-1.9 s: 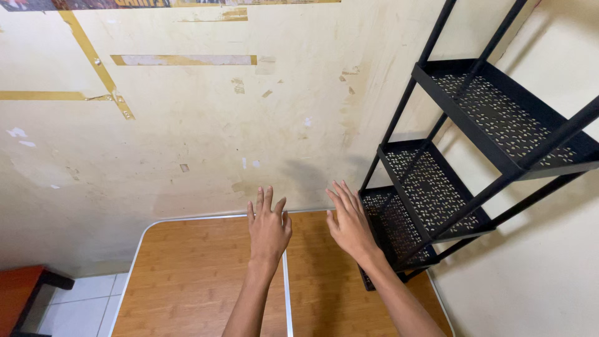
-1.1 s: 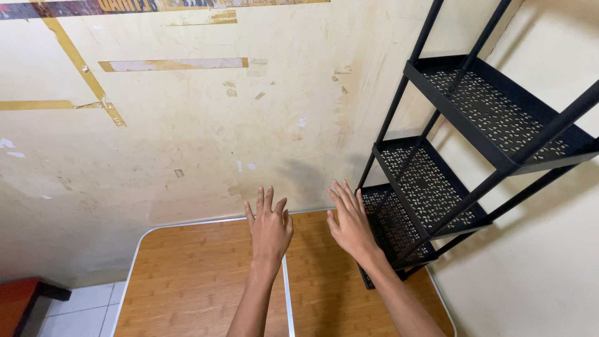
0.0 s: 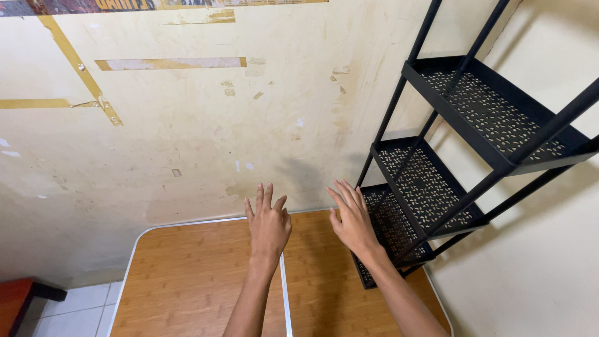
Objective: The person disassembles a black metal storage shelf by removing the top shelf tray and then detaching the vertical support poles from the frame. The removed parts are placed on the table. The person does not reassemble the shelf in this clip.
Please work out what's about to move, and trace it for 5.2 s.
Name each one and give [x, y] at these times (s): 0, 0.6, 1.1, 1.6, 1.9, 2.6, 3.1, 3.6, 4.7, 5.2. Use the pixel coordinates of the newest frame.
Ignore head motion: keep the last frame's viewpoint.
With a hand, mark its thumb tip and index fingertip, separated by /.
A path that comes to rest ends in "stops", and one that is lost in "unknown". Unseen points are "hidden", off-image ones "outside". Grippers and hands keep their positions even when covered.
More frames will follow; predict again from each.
black tiered storage shelf: [426, 182] [426, 182] [426, 182] [426, 182] [426, 182] [438, 185] [414, 187] [397, 178] [342, 184] [339, 179]
left hand: [282, 213]/[283, 198] [286, 211]/[284, 200] [309, 203]/[308, 191] [371, 194]/[373, 185] [413, 182]/[416, 174] [508, 136]/[517, 116] [481, 113]/[482, 99] [400, 77]/[393, 68] [378, 133]/[362, 123] [374, 136]/[356, 113]
right hand: [332, 209]/[328, 188] [336, 203]/[333, 193] [361, 200]/[364, 182] [434, 211]/[433, 201] [497, 211]/[530, 212] [577, 161]/[580, 152] [587, 166]/[584, 155] [592, 161]/[580, 146] [555, 121]/[531, 108] [533, 116]/[567, 82]

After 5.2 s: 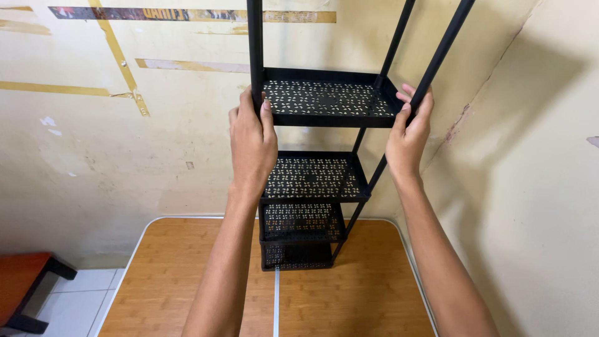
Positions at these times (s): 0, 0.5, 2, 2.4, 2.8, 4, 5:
black tiered storage shelf: [311, 176] [320, 175] [334, 174] [337, 168] [344, 171] [349, 177] [344, 164]
left hand: [265, 105]/[258, 90] [284, 81]/[285, 83] [310, 23]/[309, 22] outside outside outside outside
right hand: [408, 104]/[425, 77] [431, 100]/[460, 77] [423, 13]/outside outside outside outside outside

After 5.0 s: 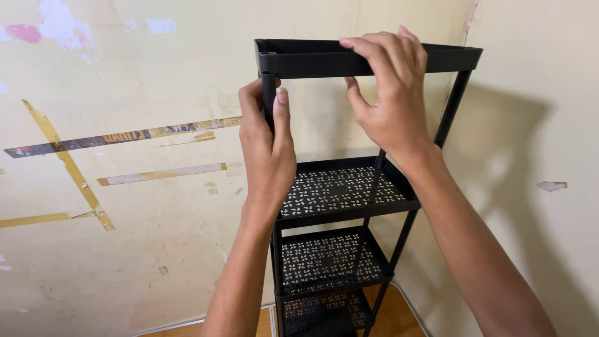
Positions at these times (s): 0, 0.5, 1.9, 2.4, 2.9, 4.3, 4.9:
black tiered storage shelf: [328, 257] [346, 255] [391, 257] [393, 253] [386, 250] [361, 254] [350, 261]
black perforated shelf tray: [365, 58] [356, 57] [378, 49] [379, 51] [376, 51] [371, 52] [371, 52]
left hand: [279, 92]/[275, 86] [277, 96]/[262, 83] [408, 62]/[401, 36] [422, 65]/[408, 45] [424, 62]/[409, 43] [284, 162]/[269, 146] [282, 165]/[281, 161]
right hand: [349, 77]/[348, 48] [449, 73]/[461, 36] [467, 66]/[450, 66] [483, 60]/[441, 78] [485, 58]/[448, 86] [453, 132]/[426, 155] [432, 105]/[457, 91]

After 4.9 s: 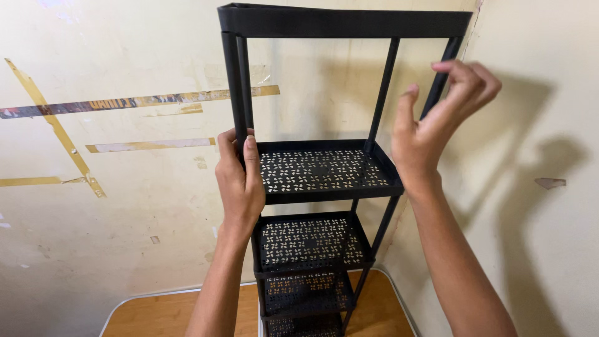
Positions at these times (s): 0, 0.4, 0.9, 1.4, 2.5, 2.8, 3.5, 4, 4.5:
black tiered storage shelf: [312, 241] [289, 241] [277, 246] [269, 239] [261, 241] [257, 242] [304, 242] [329, 238] [353, 230]
black perforated shelf tray: [343, 22] [346, 17] [337, 19] [324, 17] [321, 14] [329, 17] [337, 22] [352, 13] [331, 5]
left hand: [248, 138]/[249, 134] [232, 131]/[249, 136] [220, 32]/[219, 16] [220, 19]/[240, 38] [209, 6]/[236, 16] [206, 14]/outside [243, 42]/[244, 3] [252, 47]/outside [401, 65]/[402, 56]
right hand: [411, 82]/[435, 67] [252, 51]/[252, 9] [243, 32]/[264, 21] [232, 18]/[247, 22] [238, 26]/[245, 17] [253, 28]/[237, 4] [404, 43]/[414, 28] [451, 37]/[472, 4] [441, 33]/[444, 4]

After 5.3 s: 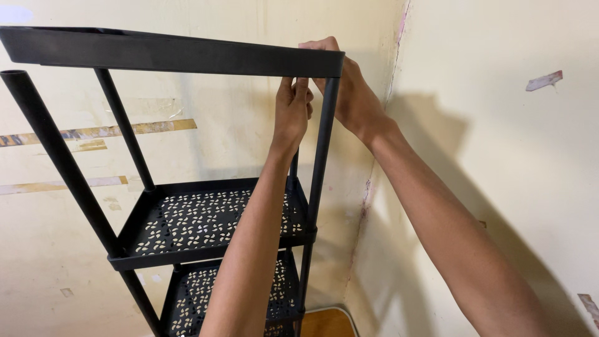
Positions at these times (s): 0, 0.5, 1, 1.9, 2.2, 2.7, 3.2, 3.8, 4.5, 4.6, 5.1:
black perforated shelf tray: [183, 52] [181, 53] [185, 51] [190, 50] [192, 42] [203, 40] [201, 54] [213, 32] [236, 12] [236, 11] [284, 16]
left hand: [304, 72]/[310, 67] [300, 74]/[306, 69] [299, 72]/[316, 73] [300, 69]/[314, 66] [296, 66]/[316, 81] [299, 66]/[314, 69] [298, 68]/[308, 68] [299, 71]/[300, 60] [304, 69]/[306, 78] [307, 66]/[310, 77] [311, 76]/[314, 79]
right hand: [315, 69]/[305, 59] [306, 67]/[301, 56] [306, 65]/[308, 54] [311, 69]/[313, 57] [314, 69]/[314, 52] [309, 65]/[311, 53] [305, 59]/[308, 50] [306, 60]/[310, 55] [301, 55]/[302, 56] [301, 55]/[304, 51] [321, 43]/[326, 29]

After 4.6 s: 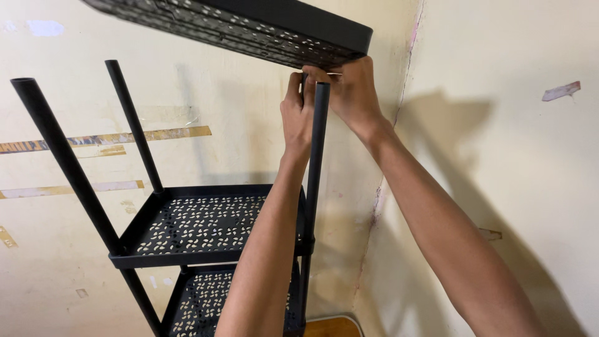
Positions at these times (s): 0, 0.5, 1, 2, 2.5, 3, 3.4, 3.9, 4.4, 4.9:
black tiered storage shelf: [236, 294] [239, 298] [255, 299] stops
black perforated shelf tray: [243, 24] [289, 28] [214, 43] [150, 74] [27, 120] outside outside outside outside outside
left hand: [312, 75]/[315, 86] [316, 85]/[320, 88] [207, 108]/[172, 84] [99, 102]/[119, 99] outside outside outside outside outside outside
right hand: [306, 65]/[309, 61] [325, 53]/[330, 40] [322, 58]/[315, 54] [310, 46]/[299, 45] [191, 116]/[179, 56] [84, 188]/[82, 106] outside outside/[73, 273] outside/[91, 302] outside

